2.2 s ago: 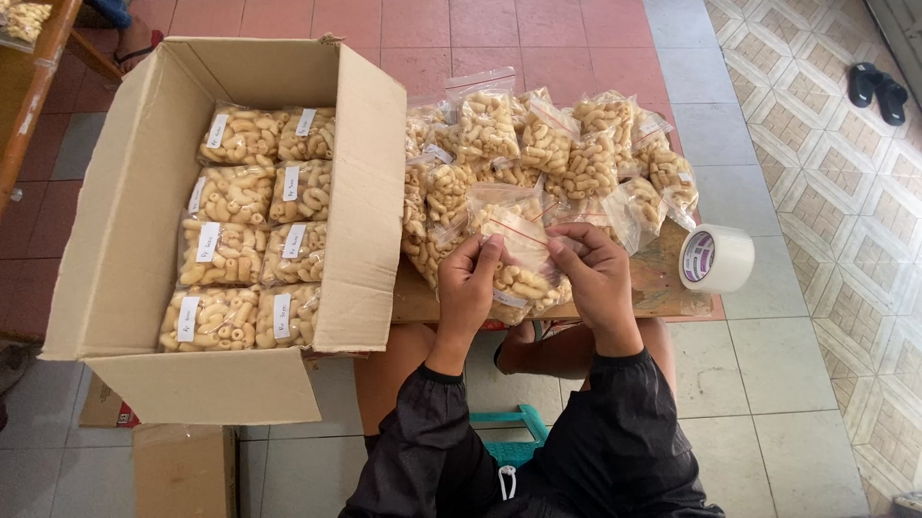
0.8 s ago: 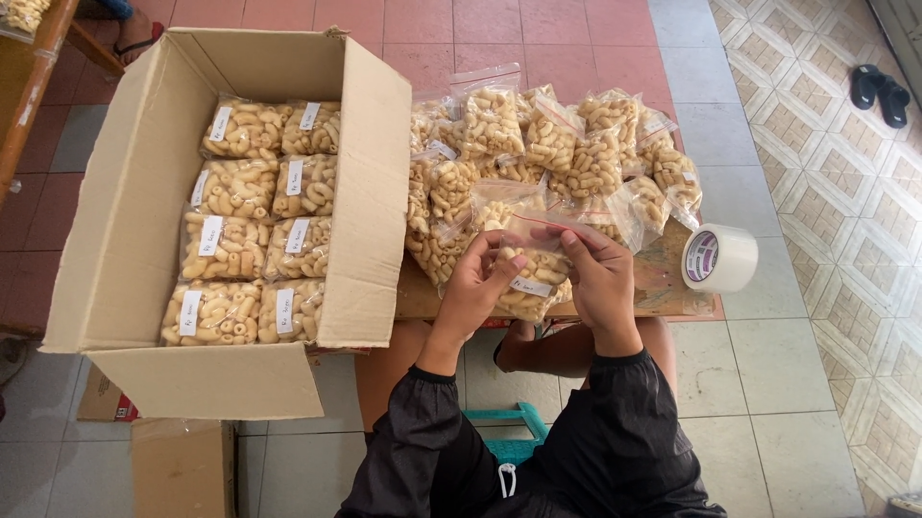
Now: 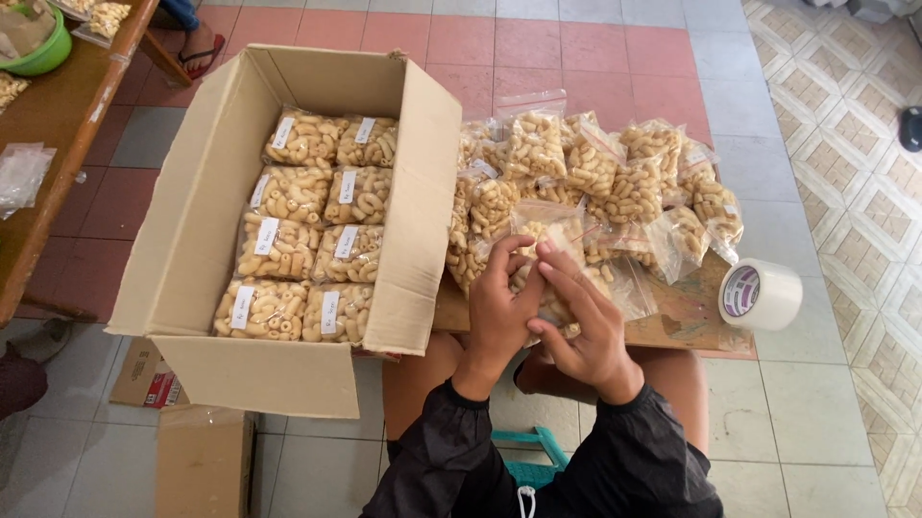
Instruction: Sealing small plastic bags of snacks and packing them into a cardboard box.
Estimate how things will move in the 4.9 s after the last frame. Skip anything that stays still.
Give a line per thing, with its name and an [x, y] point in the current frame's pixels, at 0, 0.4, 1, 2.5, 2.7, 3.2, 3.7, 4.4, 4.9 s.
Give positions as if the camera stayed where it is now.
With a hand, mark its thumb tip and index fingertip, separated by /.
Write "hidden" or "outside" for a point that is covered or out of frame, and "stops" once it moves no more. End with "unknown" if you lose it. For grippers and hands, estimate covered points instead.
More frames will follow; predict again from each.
labelled clear bag of snacks: [547, 302] [525, 316] [477, 255] [274, 293] [270, 308] [272, 307] [272, 312] stops
left hand: [542, 264]/[534, 243] [472, 253]/[473, 242] [387, 308]/[385, 241] [179, 283]/[164, 248] [175, 286]/[164, 250] [185, 284]/[172, 250] [181, 291]/[169, 249] stops
right hand: [520, 322]/[538, 264] [490, 386]/[530, 280] [483, 300]/[525, 220] [241, 295]/[234, 264] [239, 321]/[215, 273] [229, 342]/[207, 282] [262, 333]/[205, 300] [278, 331]/[220, 309] [284, 331]/[222, 311]

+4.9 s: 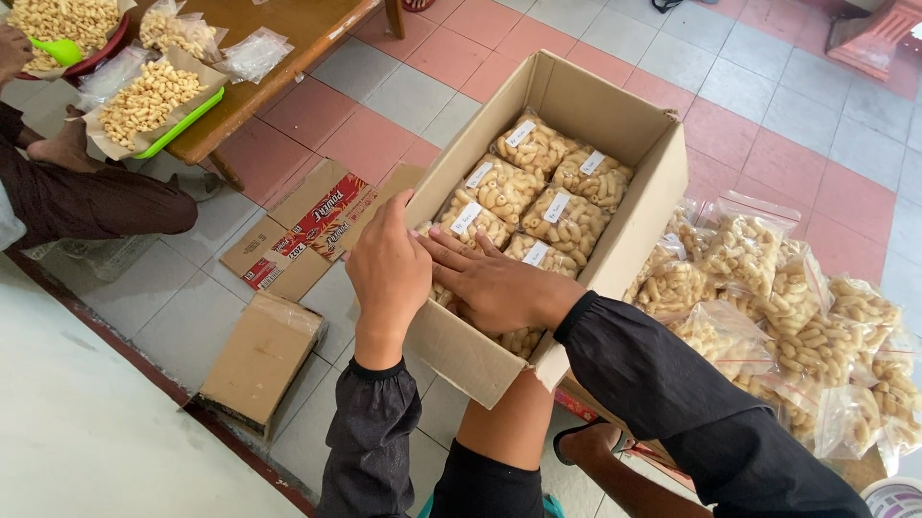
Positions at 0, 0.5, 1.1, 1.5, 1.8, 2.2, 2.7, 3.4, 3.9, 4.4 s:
left hand: [405, 235]/[409, 194] [405, 237]/[411, 195] [404, 236]/[410, 195] [436, 228]/[412, 194] [511, 291]/[514, 228] [620, 315]/[646, 267] [602, 318]/[624, 292] [612, 320]/[621, 293] [618, 323]/[624, 295] [619, 325]/[630, 299]
right hand: [455, 307]/[414, 262] [458, 305]/[412, 260] [442, 290]/[429, 289] [454, 268]/[447, 268] [516, 275]/[507, 271] [651, 337]/[637, 311] [865, 416]/[875, 400] [808, 421]/[864, 418] [809, 367]/[856, 362] [825, 365]/[855, 373]

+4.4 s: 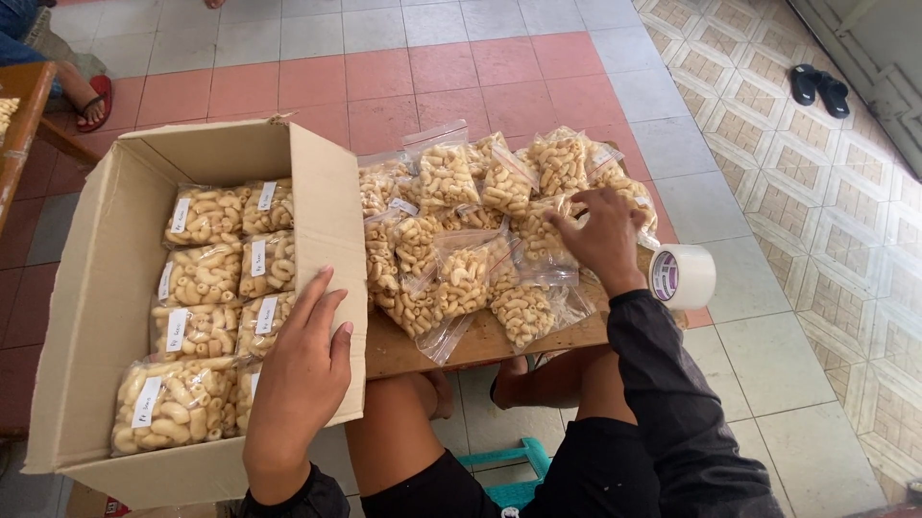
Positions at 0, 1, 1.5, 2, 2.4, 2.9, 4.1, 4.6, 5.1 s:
labelled clear bag of snacks: [559, 157] [586, 156] [539, 214] [474, 301] [477, 319] [476, 326] [482, 329] [494, 344] [506, 347]
left hand: [345, 326]/[347, 295] [345, 328]/[348, 299] [432, 307]/[395, 248] [451, 271]/[467, 267] [444, 282]/[461, 277] [442, 290]/[458, 276] [472, 326]/[478, 311] [469, 321]/[480, 315] [478, 323]/[489, 325]
right hand: [544, 218]/[570, 207] [605, 166]/[609, 155] [570, 193]/[560, 180] [517, 282]/[502, 252] [508, 286]/[517, 238] [495, 297]/[499, 253] [517, 297]/[520, 289] [503, 321]/[511, 287] [523, 298]/[518, 294]

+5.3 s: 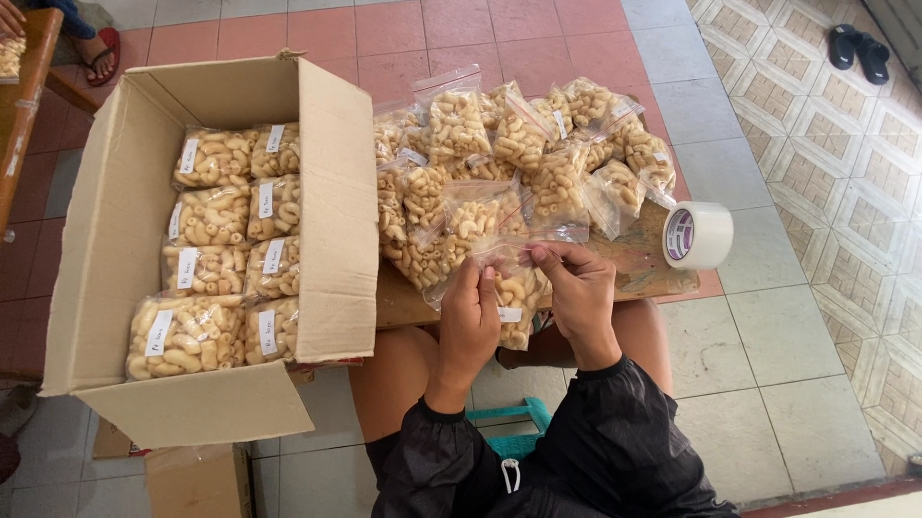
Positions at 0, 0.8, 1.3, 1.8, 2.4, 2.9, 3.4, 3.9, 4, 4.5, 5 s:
labelled clear bag of snacks: [514, 295] [505, 289] [502, 289] [500, 291] [505, 288] [493, 277] [496, 290] [486, 294] [482, 297] [478, 304] [465, 243]
left hand: [487, 270]/[496, 276] [476, 270]/[485, 260] [473, 268]/[483, 264] [465, 269]/[478, 264] [467, 269]/[482, 266] [452, 259]/[474, 253] [476, 274]/[477, 269] [465, 260]/[473, 262] [465, 258]/[475, 267] [440, 253]/[438, 251] [451, 293]/[395, 224]
right hand: [531, 249]/[532, 243] [495, 268]/[513, 239] [498, 271]/[518, 233] [525, 255]/[526, 240] [537, 244]/[534, 245] [523, 256]/[526, 237] [525, 255]/[545, 233] [464, 310]/[466, 279] [465, 309]/[460, 273] [448, 353]/[496, 257] [492, 263]/[500, 208]

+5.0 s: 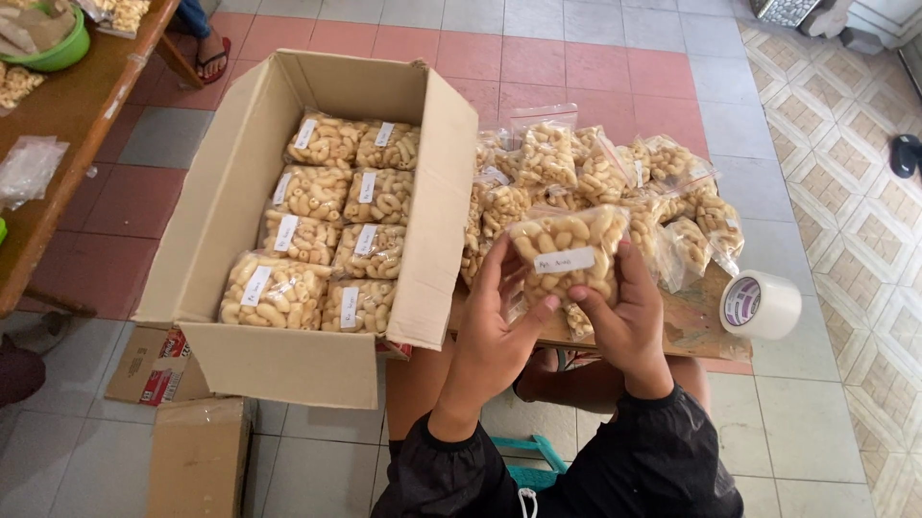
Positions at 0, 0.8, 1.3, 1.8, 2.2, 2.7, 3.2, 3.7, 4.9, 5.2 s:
labelled clear bag of snacks: [568, 259] [313, 197] [282, 228] [279, 243] [284, 235] [293, 235] [294, 231] stops
left hand: [557, 301]/[512, 228] [264, 251]/[264, 224] [244, 263]/[240, 223] [306, 286]/[266, 235] [307, 288]/[268, 239] [312, 269]/[290, 212] [322, 271]/[294, 237] [335, 254]/[291, 213] [578, 315]/[577, 264] [544, 247]/[530, 209]
right hand: [582, 284]/[601, 234] [332, 222]/[324, 175] [293, 213]/[285, 195] [273, 270]/[252, 211] [280, 274]/[255, 211] [337, 204]/[311, 160] [490, 203]/[478, 174] [579, 204]/[570, 180] [634, 259]/[630, 237] [659, 272]/[656, 254]

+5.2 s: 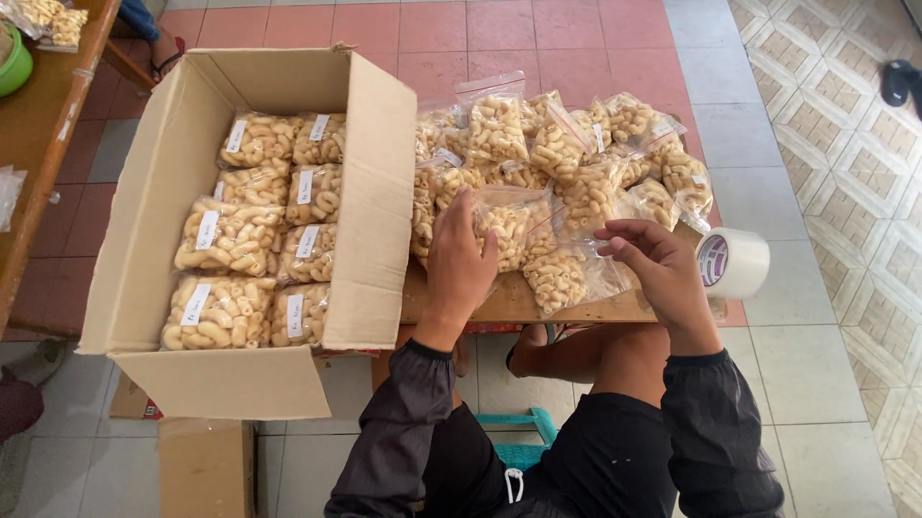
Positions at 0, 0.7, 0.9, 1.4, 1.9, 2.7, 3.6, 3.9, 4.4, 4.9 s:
clear zip bag of snacks: [509, 229] [515, 223] [569, 234] [607, 184] stops
labelled clear bag of snacks: [542, 239] [542, 239] [542, 239] [542, 239] [542, 239] [542, 239] [557, 217] [540, 234] [533, 273] [529, 279]
left hand: [490, 229]/[473, 191] [492, 219]/[487, 208] [527, 226]/[528, 216] [463, 230]/[452, 196] [443, 239]/[427, 211] [445, 246]/[428, 209] [517, 265]/[526, 223] [528, 238]/[520, 207] [526, 244]/[533, 237] [497, 242]/[513, 249]
right hand: [609, 243]/[606, 223] [636, 226]/[641, 212] [567, 248]/[620, 194] [612, 187]/[679, 155] [599, 218]/[633, 189] [549, 243]/[566, 213] [566, 237]/[572, 197] [531, 276]/[548, 227] [554, 249]/[563, 234] [557, 245]/[556, 237]

